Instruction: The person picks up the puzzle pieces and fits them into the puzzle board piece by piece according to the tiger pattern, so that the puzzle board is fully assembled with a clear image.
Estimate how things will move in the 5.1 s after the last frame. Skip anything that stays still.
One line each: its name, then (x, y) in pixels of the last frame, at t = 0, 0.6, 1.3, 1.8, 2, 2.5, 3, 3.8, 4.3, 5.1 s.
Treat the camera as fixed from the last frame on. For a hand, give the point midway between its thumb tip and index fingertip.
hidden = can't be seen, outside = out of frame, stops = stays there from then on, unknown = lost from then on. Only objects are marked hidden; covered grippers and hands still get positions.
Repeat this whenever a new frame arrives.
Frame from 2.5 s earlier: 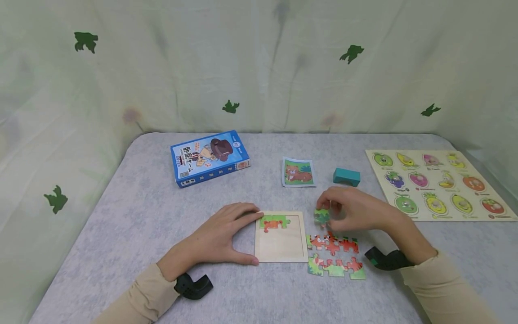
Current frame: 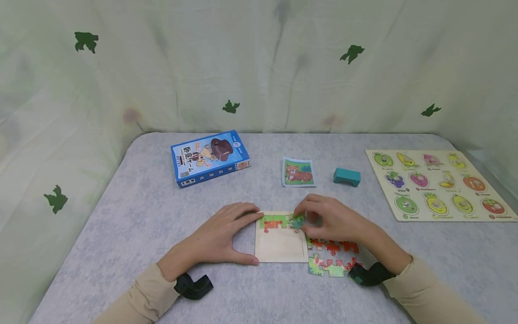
right hand: (292, 224) (290, 225) (288, 226) (288, 226) (288, 224) (292, 225) (301, 229) (308, 243) stops

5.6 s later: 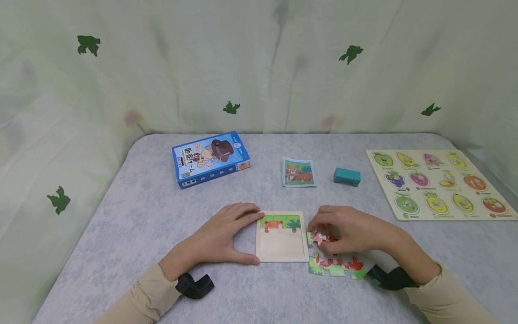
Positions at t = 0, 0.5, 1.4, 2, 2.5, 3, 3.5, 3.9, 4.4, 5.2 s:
tiger cheek puzzle piece with green edge: (316, 238) (313, 233) (301, 228) (292, 229) (284, 229) (277, 230) (272, 232) (269, 234) stops
right hand: (306, 240) (303, 234) (292, 228) (284, 229) (275, 230) (268, 230) (263, 233) stops

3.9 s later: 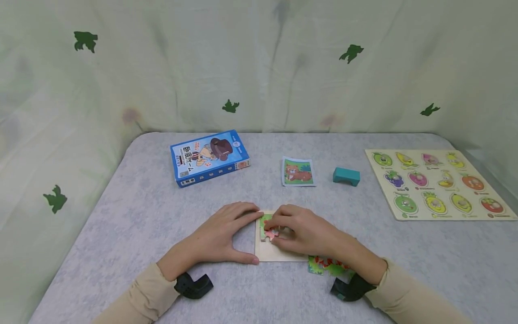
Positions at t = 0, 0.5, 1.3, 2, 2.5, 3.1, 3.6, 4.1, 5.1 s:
right hand: (261, 236) (259, 234) (259, 235) (260, 233) (264, 228) (278, 225) (291, 228) (300, 231) (318, 239)

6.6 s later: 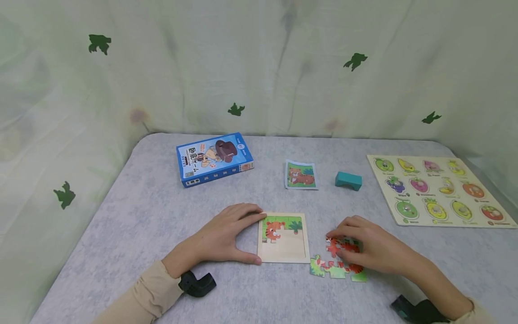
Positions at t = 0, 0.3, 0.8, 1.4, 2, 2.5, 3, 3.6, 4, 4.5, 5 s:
orange tiger face and chest puzzle piece: (334, 246) (333, 244) (329, 240) (322, 236) (312, 233) (305, 233) (297, 234) (289, 236) (284, 237) stops
right hand: (324, 246) (323, 244) (320, 239) (313, 235) (303, 233) (296, 233) (288, 233) (280, 235) (276, 236) stops

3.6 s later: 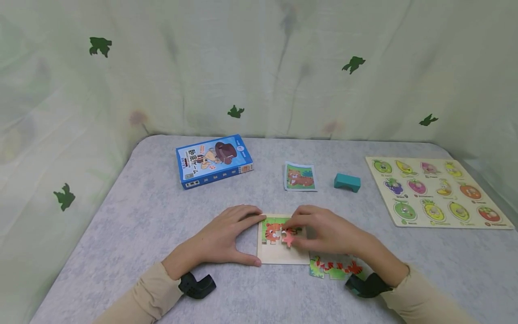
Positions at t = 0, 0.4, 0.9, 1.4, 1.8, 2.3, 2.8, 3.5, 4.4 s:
right hand: (279, 236) (276, 237) (274, 239) (273, 240) (274, 241) (275, 240) (283, 239) (295, 239) (310, 242)

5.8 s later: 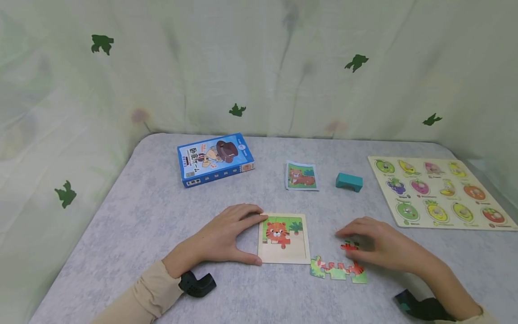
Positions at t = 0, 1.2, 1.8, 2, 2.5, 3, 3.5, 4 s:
orange tiger back puzzle piece: (351, 246) (351, 249) (351, 249) (351, 248) (351, 247) (347, 247) (343, 245) (338, 243)
right hand: (332, 246) (342, 249) (341, 250) (341, 249) (341, 249) (338, 247) (333, 246) (329, 244)

